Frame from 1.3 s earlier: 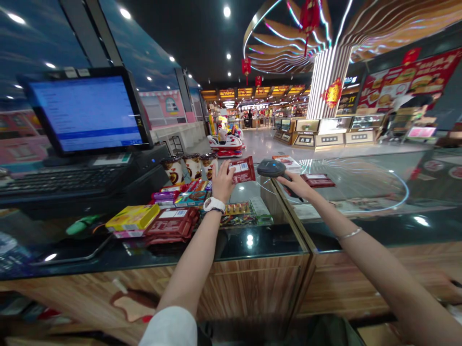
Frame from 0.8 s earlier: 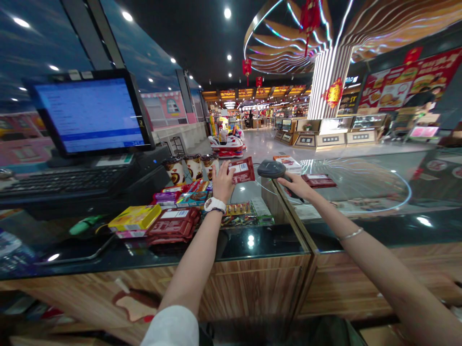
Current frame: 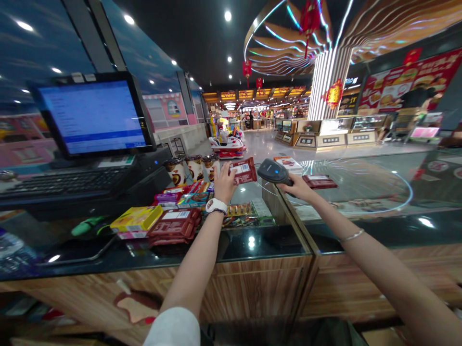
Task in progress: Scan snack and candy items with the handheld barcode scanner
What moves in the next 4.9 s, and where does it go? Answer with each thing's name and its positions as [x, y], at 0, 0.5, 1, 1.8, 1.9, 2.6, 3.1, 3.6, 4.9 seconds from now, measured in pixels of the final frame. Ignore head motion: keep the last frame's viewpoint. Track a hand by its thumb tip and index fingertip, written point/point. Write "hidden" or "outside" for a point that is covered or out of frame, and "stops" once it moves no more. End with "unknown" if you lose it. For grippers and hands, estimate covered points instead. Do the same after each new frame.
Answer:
handheld barcode scanner: [274, 172] [273, 193] [274, 198] stops
dark red snack packet: [243, 172] [245, 171] [254, 177] [258, 176] [260, 175] [246, 190] [216, 211] [184, 220] [183, 221]
left hand: [235, 183]/[238, 171] [237, 183]/[240, 171] [243, 186]/[247, 175] [248, 186]/[252, 175] [250, 186]/[253, 175] [235, 205]/[238, 191] [209, 235]/[206, 214] [173, 243]/[175, 218] [159, 244]/[171, 227]
right hand: [276, 185]/[276, 181] [277, 195]/[266, 189] [283, 196]/[267, 192] [276, 181]/[275, 176] [274, 177]/[275, 172] [259, 195]/[261, 175] [224, 227]/[212, 219] [184, 234]/[177, 228] [187, 247]/[177, 231]

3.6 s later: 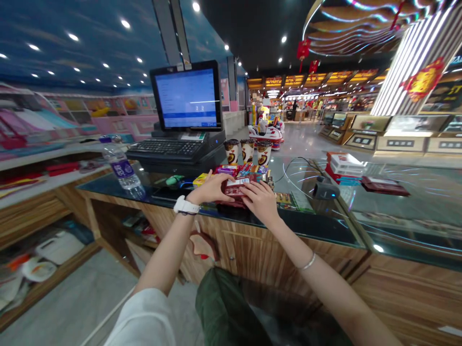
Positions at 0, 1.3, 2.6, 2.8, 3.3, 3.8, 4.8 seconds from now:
dark red snack packet: [238, 187] [237, 188] [231, 181] stops
left hand: [233, 201]/[235, 183] [224, 199]/[232, 189] [291, 195]/[295, 180] [316, 195]/[321, 179] [368, 197]/[376, 185] [382, 191]/[381, 179] [378, 185]/[373, 184]
right hand: [244, 196]/[238, 190] [244, 207]/[238, 193] [295, 193]/[294, 174] [321, 192]/[320, 173] [381, 196]/[379, 180] [388, 190]/[392, 177] [395, 191]/[397, 182]

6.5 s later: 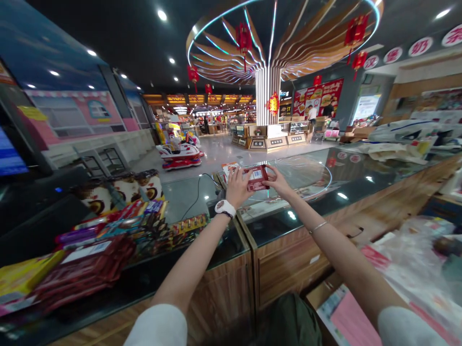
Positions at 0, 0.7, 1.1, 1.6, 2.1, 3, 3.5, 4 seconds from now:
handheld barcode scanner: [219, 209] [219, 209] [219, 209] [219, 209] [219, 209] [219, 209] [220, 211] [217, 192]
dark red snack packet: [256, 178] [213, 184] [205, 192] [205, 195] [205, 193] [199, 194] stops
left hand: [253, 190]/[252, 171] [209, 196]/[208, 179] [201, 204]/[200, 191] [199, 207]/[203, 192] [198, 206]/[202, 192] [196, 206]/[196, 191] stops
right hand: [261, 184]/[263, 165] [215, 182]/[217, 168] [208, 190]/[213, 180] [211, 185]/[215, 183] [216, 183]/[217, 182] [231, 206]/[216, 203] [232, 208]/[215, 205] [219, 202]/[215, 192]

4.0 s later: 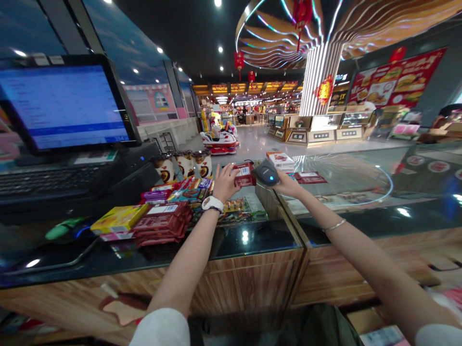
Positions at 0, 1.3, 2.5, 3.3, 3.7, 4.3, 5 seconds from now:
handheld barcode scanner: [267, 174] [266, 170] [265, 168] [265, 185] [265, 187] [264, 190] [266, 191]
right hand: [266, 185]/[262, 175] [266, 180]/[272, 182] [265, 179]/[270, 179] [269, 188]/[259, 180] unknown

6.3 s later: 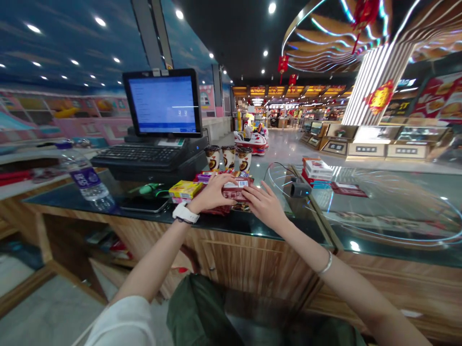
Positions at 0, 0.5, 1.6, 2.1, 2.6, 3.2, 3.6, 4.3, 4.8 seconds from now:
dark red snack packet: [237, 187] [213, 188] stops
left hand: [234, 202]/[237, 186] [208, 196]/[218, 186] [213, 209]/[209, 193] [217, 207]/[213, 190] [273, 202]/[272, 184] [332, 203]/[334, 190] [346, 196]/[347, 186] [347, 193]/[342, 183] [354, 202]/[348, 192]
right hand: [249, 202]/[238, 193] [220, 200]/[212, 195] [219, 219]/[216, 196] [225, 217]/[223, 192] [275, 200]/[275, 179] [336, 200]/[336, 184] [355, 197]/[358, 185] [349, 192]/[351, 184] [361, 200]/[357, 194]

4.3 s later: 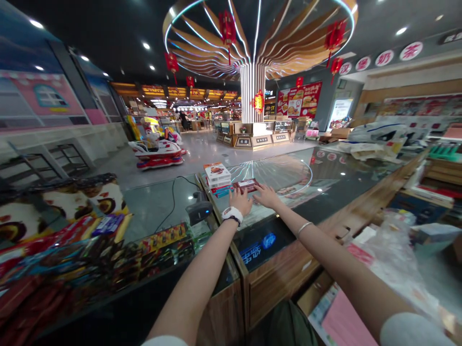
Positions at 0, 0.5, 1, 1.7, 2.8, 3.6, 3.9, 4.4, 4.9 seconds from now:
handheld barcode scanner: [199, 211] [199, 211] [199, 211] [199, 211] [199, 211] [199, 211] [199, 211] [206, 213] [201, 223]
dark red snack packet: [248, 185] [252, 193] [262, 203] [262, 204] [183, 203] [185, 205] [176, 200] [170, 202] [170, 202]
left hand: [251, 198]/[246, 189] [257, 207]/[252, 198] [262, 215]/[254, 193] [259, 217]/[256, 198] [178, 218]/[178, 194] [177, 221]/[180, 205] [167, 217]/[169, 203] [163, 219]/[165, 204] [164, 219]/[164, 206]
right hand: [253, 195]/[253, 186] [262, 202]/[259, 196] [269, 217]/[264, 190] [266, 216]/[262, 193] [192, 214]/[182, 192] [197, 217]/[188, 202] [215, 199]/[201, 188] [215, 213]/[199, 205] [211, 221]/[191, 219]

